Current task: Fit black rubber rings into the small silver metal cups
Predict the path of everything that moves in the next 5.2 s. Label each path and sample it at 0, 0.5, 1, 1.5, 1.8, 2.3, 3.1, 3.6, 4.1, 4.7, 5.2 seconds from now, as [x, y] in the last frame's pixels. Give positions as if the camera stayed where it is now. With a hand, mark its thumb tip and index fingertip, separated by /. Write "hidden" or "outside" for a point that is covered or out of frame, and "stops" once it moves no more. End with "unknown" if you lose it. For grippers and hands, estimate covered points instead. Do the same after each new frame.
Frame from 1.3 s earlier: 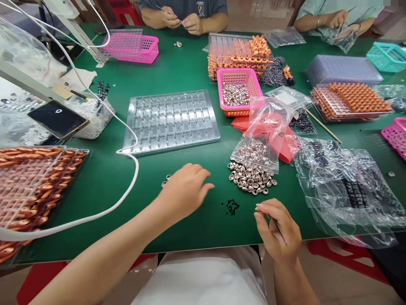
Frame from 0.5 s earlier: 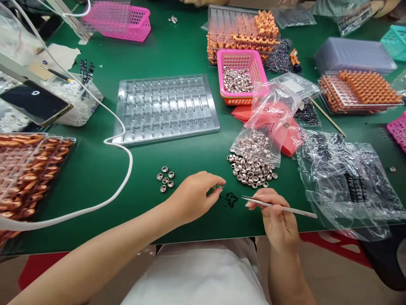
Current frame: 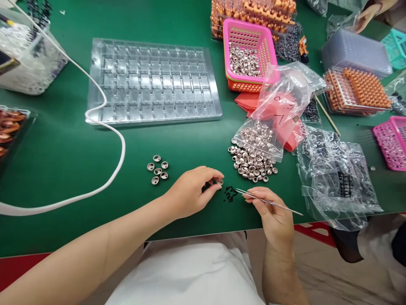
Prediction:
metal tweezers: [269, 202] [266, 201] [263, 202] [266, 201] [265, 201] [266, 203] [265, 206] [264, 205] [264, 206] [263, 213] [260, 215]
small silver metal cup: [219, 180] [219, 181] [219, 183] [219, 183] [219, 183] [220, 184] [219, 183] [219, 184] [219, 184] [223, 192] [223, 192]
tiny black rubber ring: hidden hidden hidden hidden hidden hidden hidden hidden [234, 191] [224, 191] [225, 192]
left hand: [217, 185]/[222, 181] [218, 185]/[221, 183] [218, 186]/[220, 185] [218, 187]/[220, 185] [218, 186]/[221, 185] [218, 186]/[221, 185] [218, 187]/[221, 185] [218, 187]/[220, 185] [218, 187]/[220, 186] [222, 195]/[226, 193] [222, 196]/[227, 193]
right hand: [255, 200]/[253, 195] [250, 198]/[250, 193] [247, 200]/[246, 196] [250, 197]/[251, 192] [249, 198]/[249, 192] [249, 200]/[249, 195] [248, 202]/[248, 197] [247, 202]/[246, 197] [247, 202]/[246, 197] [245, 206]/[245, 203] [241, 208]/[239, 203]

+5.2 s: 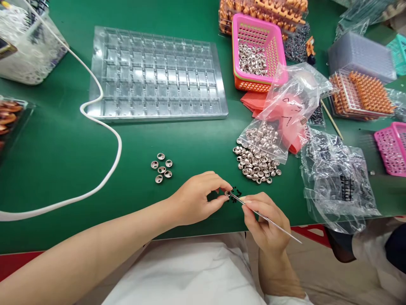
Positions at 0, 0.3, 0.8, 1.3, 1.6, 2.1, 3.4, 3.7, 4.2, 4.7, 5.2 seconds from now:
metal tweezers: [266, 218] [264, 218] [259, 225] [279, 226] [265, 234] [249, 234] [248, 244] [248, 243] [247, 238] [260, 244] [248, 239]
small silver metal cup: [228, 193] [228, 193] [228, 193] [229, 193] [232, 201] [232, 211] [233, 215] stops
tiny black rubber ring: [230, 193] [229, 193] [228, 193] [229, 193] [232, 201] hidden hidden hidden hidden [235, 212] hidden
left hand: [226, 196]/[232, 194] [227, 196]/[232, 193] [227, 196]/[231, 193] [228, 196]/[233, 193] [231, 204]/[237, 202] [233, 213]/[238, 215] [234, 216]/[240, 220] [234, 216]/[239, 220] [234, 214]/[238, 216] [235, 217]/[238, 215] [236, 219]/[239, 219]
right hand: [245, 209]/[245, 205] [244, 209]/[244, 205] [241, 212]/[240, 208] [262, 217]/[257, 210] [250, 215]/[246, 209] [242, 222]/[233, 216] [249, 235]/[233, 224] [246, 232]/[232, 222] [241, 223]/[233, 220] [244, 220]/[243, 218] [243, 228]/[233, 220]

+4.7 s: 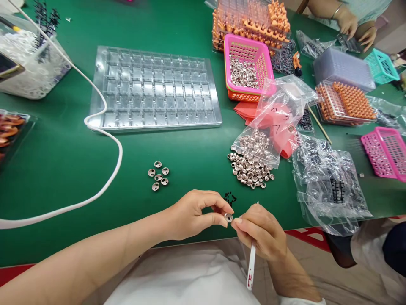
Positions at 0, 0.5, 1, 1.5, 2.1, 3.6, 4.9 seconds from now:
metal tweezers: [254, 247] [243, 244] [243, 250] [242, 246] [263, 245] [283, 227] [268, 211]
small silver metal cup: [228, 217] [227, 220] [228, 221] [227, 220] [228, 214] [159, 167] [159, 167]
left hand: [229, 221]/[232, 220] [230, 224]/[233, 224] [229, 223]/[233, 225] [228, 221]/[233, 224] [228, 220]/[230, 215] [251, 192]/[249, 189] [216, 193]/[221, 190]
right hand: [239, 225]/[237, 223] [238, 233]/[228, 225] [237, 233]/[227, 227] [233, 230]/[225, 227] [242, 218]/[245, 216] [267, 210]/[273, 209] [258, 209]/[258, 203]

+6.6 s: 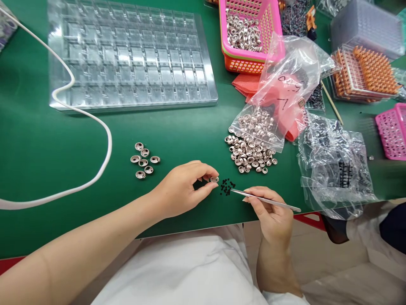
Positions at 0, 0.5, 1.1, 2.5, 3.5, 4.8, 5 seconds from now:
metal tweezers: [266, 200] [264, 199] [263, 200] [257, 211] [255, 212] [255, 218] [274, 220]
small silver metal cup: [214, 179] [215, 179] [215, 179] [216, 187] [218, 184] stops
tiny black rubber ring: hidden hidden [231, 186] [217, 188] [219, 185] stops
left hand: [214, 183]/[216, 180] [214, 183]/[217, 180] [215, 183]/[218, 180] [223, 197]/[213, 187] [218, 190]/[223, 183] [219, 190]/[223, 183] [221, 193]/[224, 186]
right hand: [250, 198]/[251, 194] [249, 197]/[249, 191] [248, 198]/[248, 193] [239, 205]/[241, 202] [237, 204]/[238, 201] [239, 208]/[241, 205] [261, 213]/[252, 206]

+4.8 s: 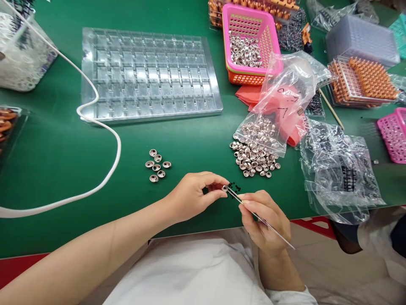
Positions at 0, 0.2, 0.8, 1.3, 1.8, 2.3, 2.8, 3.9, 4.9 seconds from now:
metal tweezers: [261, 219] [278, 220] [254, 223] [251, 226] [250, 232] [250, 230] [250, 226] [256, 227] [249, 222]
small silver metal cup: [225, 188] [226, 189] [230, 204] stops
tiny black rubber ring: [226, 188] [226, 189] [230, 204] hidden hidden hidden hidden [232, 205] [232, 206]
left hand: [225, 192]/[229, 186] [227, 195]/[230, 189] [232, 212]/[235, 206] [233, 215]/[235, 210] [235, 217]/[236, 213] [233, 215]/[235, 213] [231, 210]/[236, 209] stops
right hand: [244, 210]/[246, 206] [266, 213]/[257, 206] [239, 214]/[232, 211] [241, 220]/[230, 216] [248, 228]/[231, 218] [247, 227]/[231, 218] [248, 224]/[233, 215] [246, 220]/[236, 215] [237, 217]/[231, 213]

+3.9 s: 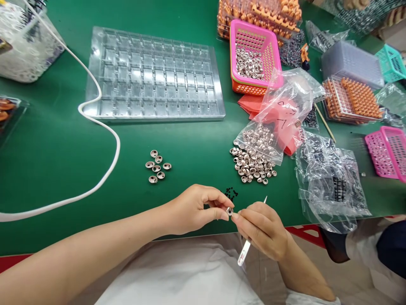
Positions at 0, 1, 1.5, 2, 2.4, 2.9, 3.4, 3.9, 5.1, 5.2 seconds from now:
metal tweezers: [252, 233] [245, 228] [251, 230] [245, 226] [246, 229] [271, 230] [278, 212] [268, 222] [268, 226] [267, 226]
small silver metal cup: [230, 211] [228, 212] [229, 212] [228, 211] [228, 210] [229, 209] [226, 199] stops
tiny black rubber ring: [230, 210] [229, 211] [229, 211] [229, 211] [229, 210] [229, 209] [227, 199] stops
left hand: [229, 216]/[232, 214] [227, 215]/[233, 215] [228, 217]/[233, 216] [227, 214]/[232, 212] [228, 213]/[233, 211] [228, 212]/[233, 210] [225, 202]/[230, 199] [226, 204]/[232, 200] stops
right hand: [243, 225]/[233, 220] [234, 222]/[228, 218] [238, 222]/[234, 218] [234, 222]/[228, 216] [235, 220]/[232, 214] [255, 217]/[249, 208] [280, 217]/[272, 210] [255, 221]/[255, 217] stops

